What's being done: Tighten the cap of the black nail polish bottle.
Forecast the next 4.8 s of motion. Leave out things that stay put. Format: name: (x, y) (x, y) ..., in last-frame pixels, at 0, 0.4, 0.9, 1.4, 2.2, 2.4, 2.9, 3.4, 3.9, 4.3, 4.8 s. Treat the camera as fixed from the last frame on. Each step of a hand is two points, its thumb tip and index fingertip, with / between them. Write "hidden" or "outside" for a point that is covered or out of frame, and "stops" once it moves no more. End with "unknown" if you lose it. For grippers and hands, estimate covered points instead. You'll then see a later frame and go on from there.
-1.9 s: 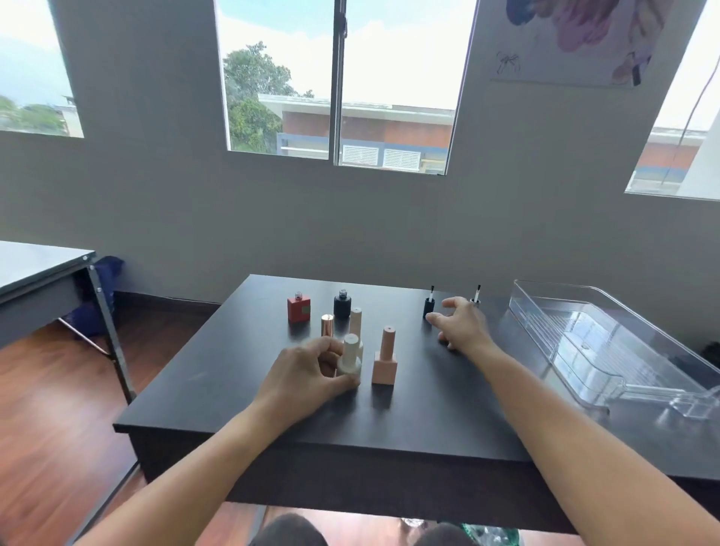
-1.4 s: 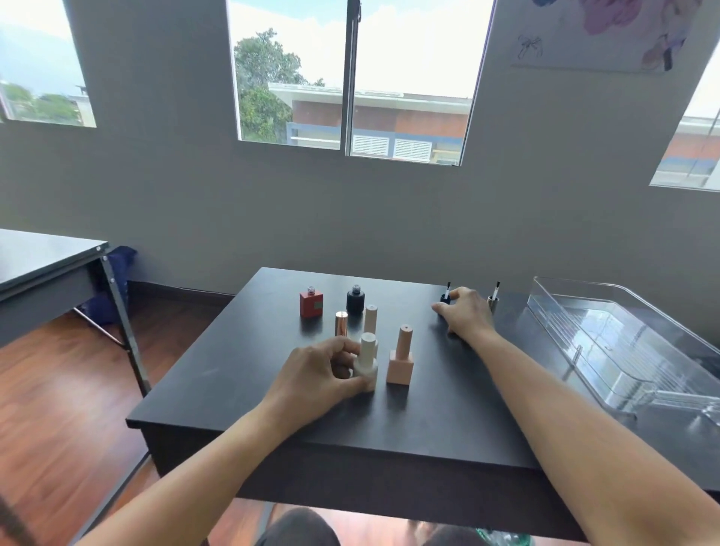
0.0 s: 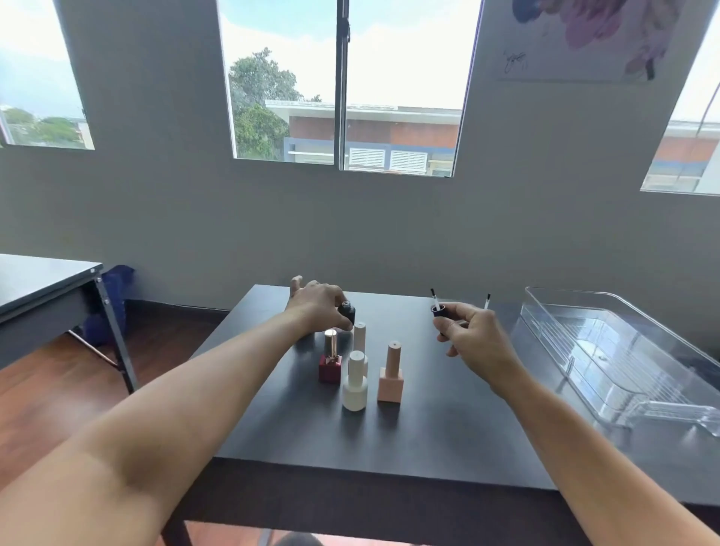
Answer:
black nail polish bottle: (347, 312) (331, 279) (347, 307) (355, 311) (372, 323) (369, 323) (374, 324) stops
black brush cap: (443, 314) (425, 286) (411, 295) (404, 296) (407, 314) (404, 313) (407, 316) (406, 320) (400, 319) (403, 317) (406, 324)
left hand: (352, 322)/(344, 306) (342, 296)/(335, 274) (361, 326)/(355, 299) (369, 330)/(370, 299) (382, 343)/(375, 317) (379, 344)/(374, 320) (384, 345)/(379, 320) stops
right hand: (437, 318)/(431, 309) (427, 292)/(426, 282) (410, 296)/(402, 286) (410, 298)/(394, 281) (413, 275)/(418, 328) (409, 317)/(409, 292) (415, 286)/(419, 327) (412, 295)/(426, 333) (410, 313)/(410, 321) (399, 320)/(403, 302) (410, 326)/(399, 315)

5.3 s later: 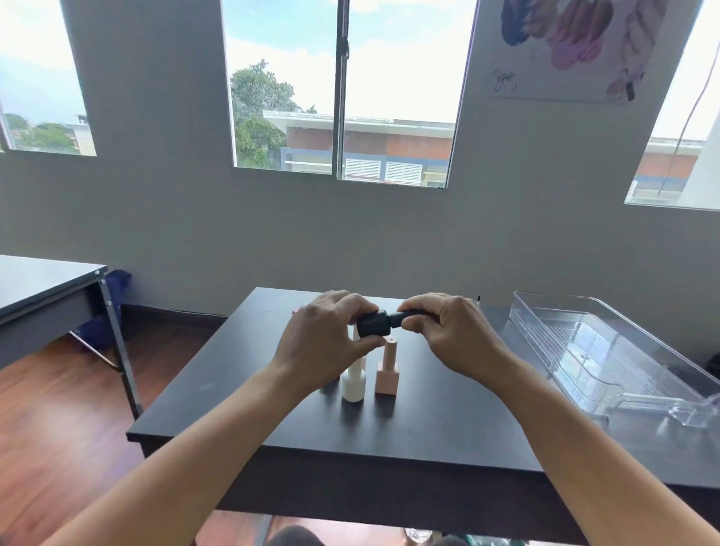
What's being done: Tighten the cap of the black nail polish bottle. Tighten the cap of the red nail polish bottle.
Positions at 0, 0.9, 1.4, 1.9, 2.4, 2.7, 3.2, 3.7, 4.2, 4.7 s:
black nail polish bottle: (374, 324) (325, 355) (333, 371) (332, 374) (332, 380) stops
black brush cap: (402, 319) (327, 329) (334, 351) stops
red nail polish bottle: hidden (302, 321) (302, 321) (302, 321) (302, 321) (303, 316) (309, 298) (324, 303) (326, 304) (332, 307)
gold brush cap: hidden (472, 316) (472, 319) (459, 317) (422, 315) (421, 311) (407, 291) (386, 296) stops
left hand: (381, 339)/(373, 313) (334, 362)/(328, 347) (340, 383)/(336, 366) (337, 389)/(332, 363) (306, 323)/(295, 307) (314, 326)/(299, 314) (319, 313)/(314, 299) (337, 319)/(339, 299) (340, 323)/(344, 297) (344, 327)/(346, 304)
right hand: (406, 319)/(397, 311) (458, 323)/(462, 330) (462, 323)/(473, 326) (452, 320)/(453, 325) (417, 318)/(416, 318) (415, 316)/(414, 311) (408, 302)/(412, 295) (399, 293)/(389, 287) (398, 297)/(388, 288) (399, 295)/(393, 278)

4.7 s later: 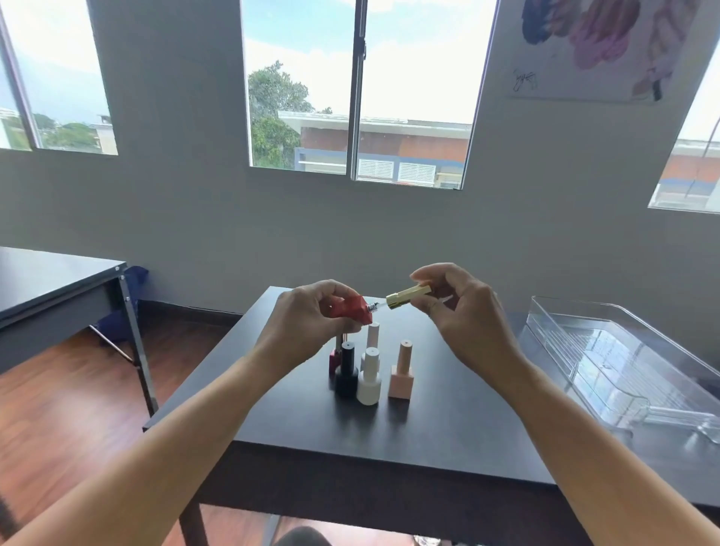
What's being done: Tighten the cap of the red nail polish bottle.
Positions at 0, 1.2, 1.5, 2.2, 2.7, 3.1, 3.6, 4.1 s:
red nail polish bottle: (350, 310) (364, 307) (362, 304) (354, 304) (354, 305) (355, 308) (351, 308) (331, 317)
gold brush cap: (406, 296) (400, 305) (400, 302) (388, 304) (387, 306) (388, 308) (382, 306) (369, 303)
left hand: (360, 329)/(361, 306) (377, 323)/(378, 297) (374, 318)/(375, 296) (364, 316)/(369, 294) (362, 314)/(366, 293) (364, 314)/(366, 294) (359, 313)/(357, 292) (348, 321)/(353, 304)
right hand: (416, 298)/(411, 280) (404, 279)/(414, 316) (404, 302)/(408, 299) (398, 299)/(395, 303) (401, 305)/(393, 304) (403, 307)/(394, 311) (397, 304)/(388, 306) (372, 304)/(368, 293)

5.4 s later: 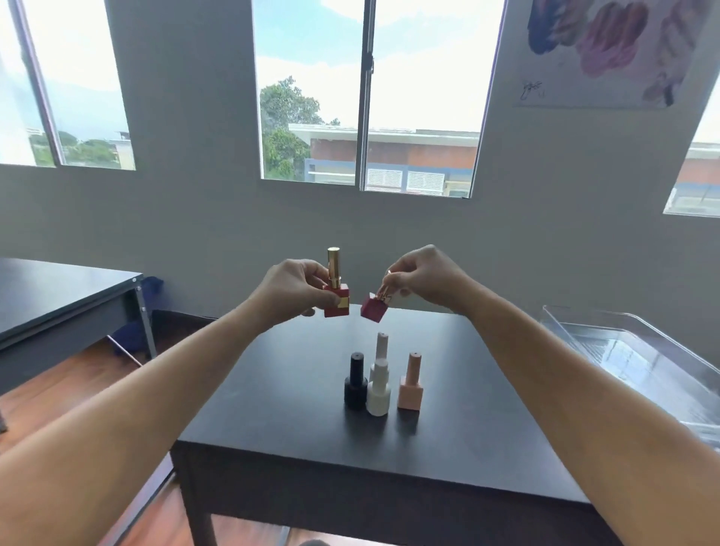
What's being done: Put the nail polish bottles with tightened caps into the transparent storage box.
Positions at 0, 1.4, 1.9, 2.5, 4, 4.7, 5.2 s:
red nail polish bottle: (336, 299) (610, 324) (604, 332) stops
gold brush cap: (334, 266) (608, 302) (606, 308) stops
dark red nail polish bottle: (376, 306) (642, 327) (629, 330) (631, 331) (623, 333) stops
pale pink nail polish bottle: (381, 350) (381, 350) (381, 350) (381, 350) (381, 350) (383, 356) (441, 324)
peach square nail polish bottle: (411, 391) (411, 391) (411, 391) (411, 391) (411, 391) (412, 391) (500, 336)
left hand: (338, 301)/(334, 287) (602, 318)/(597, 314) (598, 322)/(595, 319) (604, 313)/(598, 311) (403, 299)/(405, 299) (390, 347)/(389, 340) (447, 294)/(445, 289)
right hand: (387, 278)/(385, 283) (633, 311)/(633, 308) (630, 318)/(627, 318) (629, 316)/(625, 317) (465, 310)/(461, 310) (410, 363)/(410, 358) (515, 314)/(507, 313)

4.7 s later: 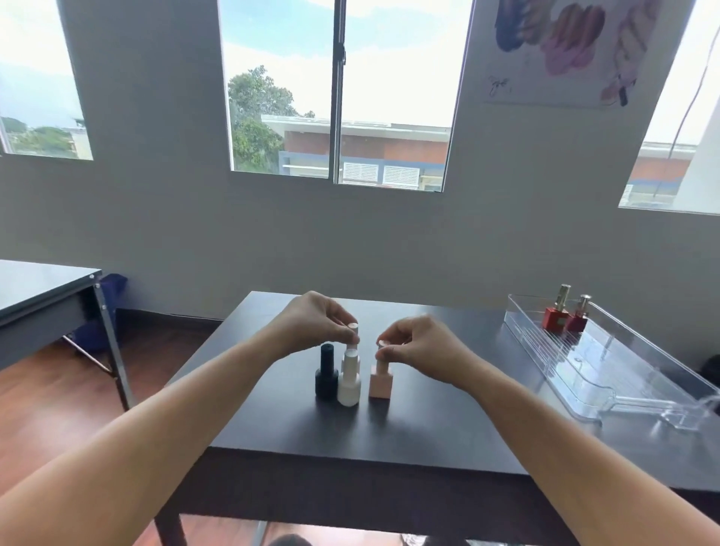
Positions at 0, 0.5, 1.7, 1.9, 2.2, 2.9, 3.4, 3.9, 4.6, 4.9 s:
white nail polish bottle: (349, 385) (349, 385) (349, 385) (349, 385) (349, 385) (349, 385) (349, 385) (350, 386) (534, 320) (605, 316)
black nail polish bottle: (326, 384) (326, 384) (326, 384) (326, 384) (326, 384) (326, 384) (326, 384) (325, 387) (490, 327) (566, 313)
black brush cap: (327, 358) (327, 358) (327, 358) (327, 358) (327, 358) (327, 358) (327, 358) (327, 358) (498, 299) (574, 289)
pale pink nail polish bottle: (352, 348) (410, 314) (522, 302) stops
peach square nail polish bottle: (381, 381) (468, 324) (541, 311) stops
left hand: (359, 338)/(358, 332) (414, 284)/(412, 280) (528, 289)/(529, 287) (524, 290)/(525, 289) (526, 291)/(523, 285) (439, 271)/(440, 271) (336, 343)/(333, 329) (330, 368)/(333, 351) (497, 305)/(499, 296) (577, 296)/(571, 286)
right hand: (379, 354)/(379, 349) (479, 302)/(471, 302) (543, 300)/(537, 294) (542, 296)/(537, 293) (543, 295)/(537, 289) (497, 280)/(492, 285) (357, 342)/(366, 329) (347, 360)/(346, 353) (549, 295)/(544, 294) (618, 296)/(613, 292)

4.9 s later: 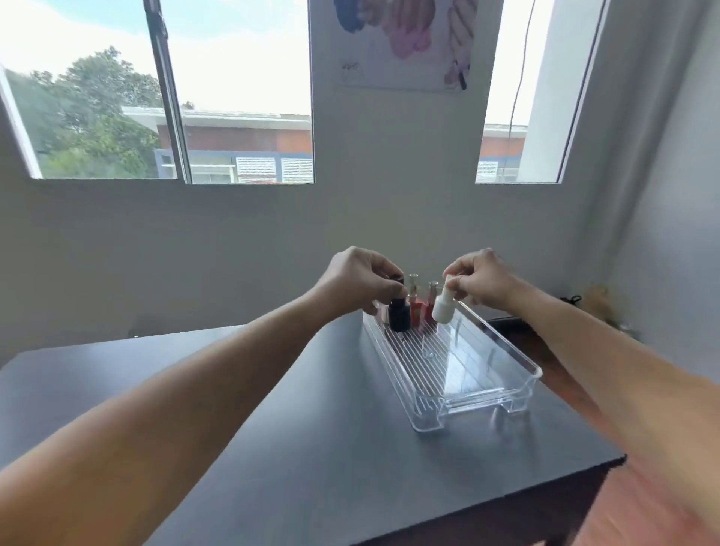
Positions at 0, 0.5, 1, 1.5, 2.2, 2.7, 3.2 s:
white nail polish bottle: (444, 305) (445, 313) (441, 317) (442, 317) (433, 321) (423, 324) (423, 324)
black nail polish bottle: (398, 315) (415, 316) (417, 321) stops
black brush cap: (398, 288) (418, 295) (419, 301) (420, 302) (412, 306) (406, 308) (406, 308)
left hand: (404, 295)/(399, 284) (423, 299)/(421, 296) (427, 302)/(423, 300) (429, 304)/(424, 301) (307, 297)/(308, 293) (161, 392)/(139, 366) (156, 400)/(134, 374)
right hand: (451, 284)/(447, 280) (447, 291)/(443, 292) (445, 296)/(440, 298) (443, 295)/(440, 294) (375, 272)/(374, 262) (247, 382)/(278, 356) (251, 357)/(266, 334)

